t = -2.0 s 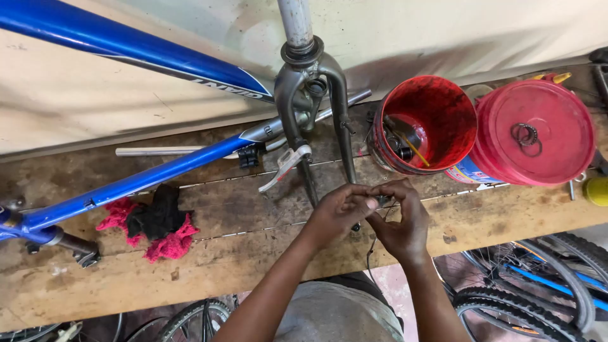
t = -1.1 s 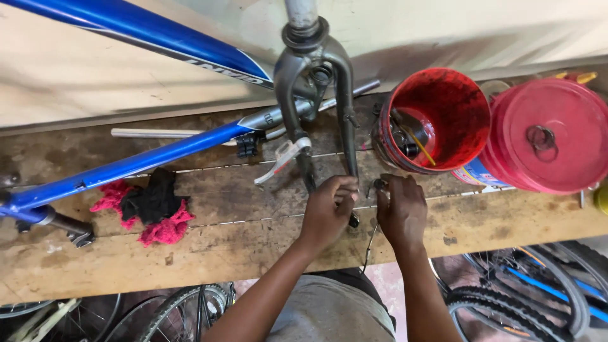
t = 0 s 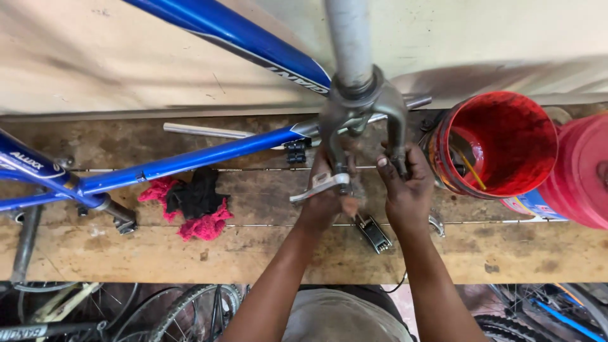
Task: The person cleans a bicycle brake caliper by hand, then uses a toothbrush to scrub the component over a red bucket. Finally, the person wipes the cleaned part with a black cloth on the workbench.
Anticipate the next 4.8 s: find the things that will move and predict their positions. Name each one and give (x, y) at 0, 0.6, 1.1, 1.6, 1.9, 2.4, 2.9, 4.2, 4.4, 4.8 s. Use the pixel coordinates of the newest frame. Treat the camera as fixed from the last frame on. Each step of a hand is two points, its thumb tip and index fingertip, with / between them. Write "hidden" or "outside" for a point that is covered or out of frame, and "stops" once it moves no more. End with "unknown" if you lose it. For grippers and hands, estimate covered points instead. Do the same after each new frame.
grey bicycle fork: (359, 112) (285, 147) (250, 191) (230, 207) (249, 181) (313, 126) (373, 100) (398, 70) stops
silver brake arm: (321, 186) (321, 186) (321, 186) (321, 186) (321, 186) (321, 186) (321, 186) (342, 163) stops
left hand: (358, 208)/(348, 147) (309, 202)/(312, 195) (295, 271)/(348, 169) (295, 309)/(371, 198) (296, 255)/(328, 183) (338, 218)/(343, 163) (378, 190)/(364, 138) (375, 178)/(333, 160) (372, 202)/(356, 182) (366, 192)/(371, 188)
right hand: (382, 160)/(390, 148) (404, 205)/(417, 170) (401, 219)/(434, 197) (402, 240)/(453, 219) (401, 231)/(451, 206) (387, 185)/(408, 161) (393, 158)/(400, 142) (369, 165)/(376, 188) (364, 164)/(374, 183) (366, 168)/(370, 174)

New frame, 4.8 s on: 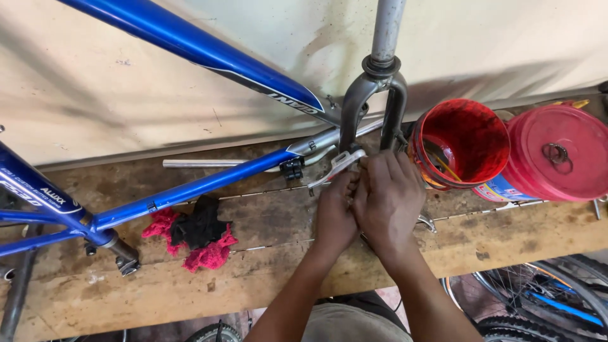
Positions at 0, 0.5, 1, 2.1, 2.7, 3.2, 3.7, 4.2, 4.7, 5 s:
left hand: (364, 188)/(368, 184) (346, 177)/(341, 165) (343, 168)/(357, 147) (347, 168)/(359, 143) stops
right hand: (363, 164)/(367, 169) (355, 159)/(368, 176) (351, 165)/(369, 167) (347, 167)/(367, 167) (358, 160)/(367, 172) (359, 162)/(368, 172) (358, 162)/(366, 172) (358, 163)/(366, 168) (356, 168)/(365, 163) (362, 162)/(365, 169)

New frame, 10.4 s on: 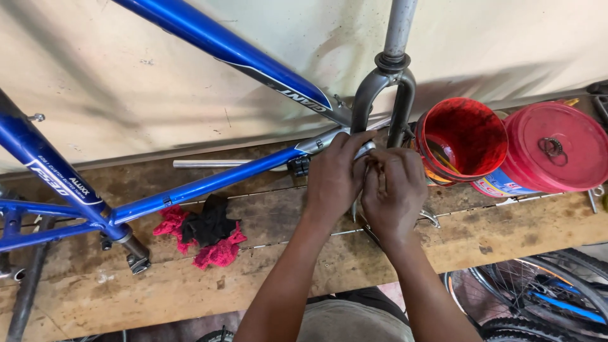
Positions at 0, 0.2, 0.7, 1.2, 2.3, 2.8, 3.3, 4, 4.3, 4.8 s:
small dark bolt: hidden hidden (374, 156) (373, 157) (376, 156) (375, 158) (392, 177) hidden hidden hidden
left hand: (366, 156)/(375, 130) (366, 159)/(374, 131) (367, 159)/(374, 132) (367, 154)/(372, 130) (368, 158)/(375, 133) (366, 156)/(373, 132) (371, 151)/(374, 130) (378, 150)/(373, 128) (377, 149)/(372, 127) (384, 151)/(376, 136)
right hand: (373, 159)/(371, 155) (373, 160)/(380, 158) (369, 162)/(381, 154) (372, 160)/(376, 156) (366, 163)/(383, 155) (370, 161)/(379, 156) (390, 178)/(397, 170) (365, 199)/(365, 197) (362, 196)/(365, 189) (345, 187)/(347, 182)

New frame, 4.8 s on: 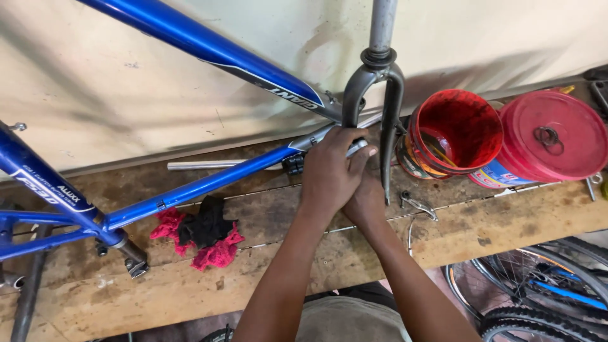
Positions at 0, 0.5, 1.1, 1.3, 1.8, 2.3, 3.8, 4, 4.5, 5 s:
silver brake arm: (356, 145) (356, 148) (353, 189) (343, 191) (351, 200) (369, 208) (400, 223) (408, 222) (381, 215) (437, 230)
silver brake arm with cable: (419, 205) (419, 205) (419, 205) (419, 205) (419, 205) (419, 205) (419, 205) (440, 205) (432, 190) (461, 196)
left hand: (376, 148)/(368, 133) (372, 145)/(367, 127) (377, 190)/(361, 165) (354, 188)/(344, 170) (361, 207)/(354, 179) (364, 211)/(374, 189) (411, 229)/(403, 224) (418, 227)/(408, 221) (394, 219)/(378, 210) (447, 237)/(440, 224)
right hand: (341, 184)/(343, 179) (341, 188)/(346, 183) (359, 172)/(345, 184) (346, 186)/(353, 175) (372, 206)/(374, 186) (371, 217)/(370, 204) (438, 231)/(432, 231) (430, 258)/(417, 250) (441, 248)/(434, 247) (505, 218)/(496, 207)

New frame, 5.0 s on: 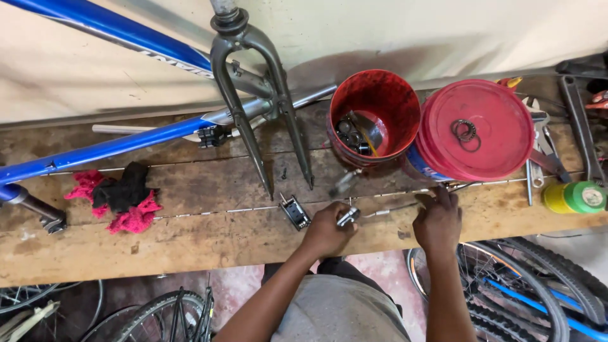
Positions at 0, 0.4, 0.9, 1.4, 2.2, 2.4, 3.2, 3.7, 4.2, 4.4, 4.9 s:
silver brake arm: (347, 217) (320, 210) (311, 198) (318, 184) (332, 173) (333, 174) (338, 176) (355, 186) (350, 188) (345, 181) (329, 171)
silver brake arm with cable: (345, 182) (367, 193) (367, 193) (367, 193) (367, 193) hidden hidden hidden hidden hidden hidden
open red bucket: (374, 116) (374, 116) (374, 116) (376, 114) (362, 146) (363, 155) (358, 144) (370, 149) stops
left hand: (354, 224)/(352, 211) (334, 213)/(328, 206) (319, 206)/(318, 197) (320, 193)/(320, 181) (332, 181)/(336, 166) (334, 182)/(340, 164) (342, 182)/(340, 184) (358, 189)/(364, 175) (348, 195)/(356, 173) (345, 189)/(343, 167) (339, 176)/(318, 169)
right hand: (421, 212)/(417, 199) (402, 215)/(398, 197) (349, 214)/(347, 203) (402, 140)/(405, 149) (392, 178)/(408, 165) (393, 189)/(408, 174) (360, 159)/(353, 154) (370, 193)/(378, 189) (363, 186)/(378, 187) (365, 180)/(376, 183) (358, 187)/(368, 190)

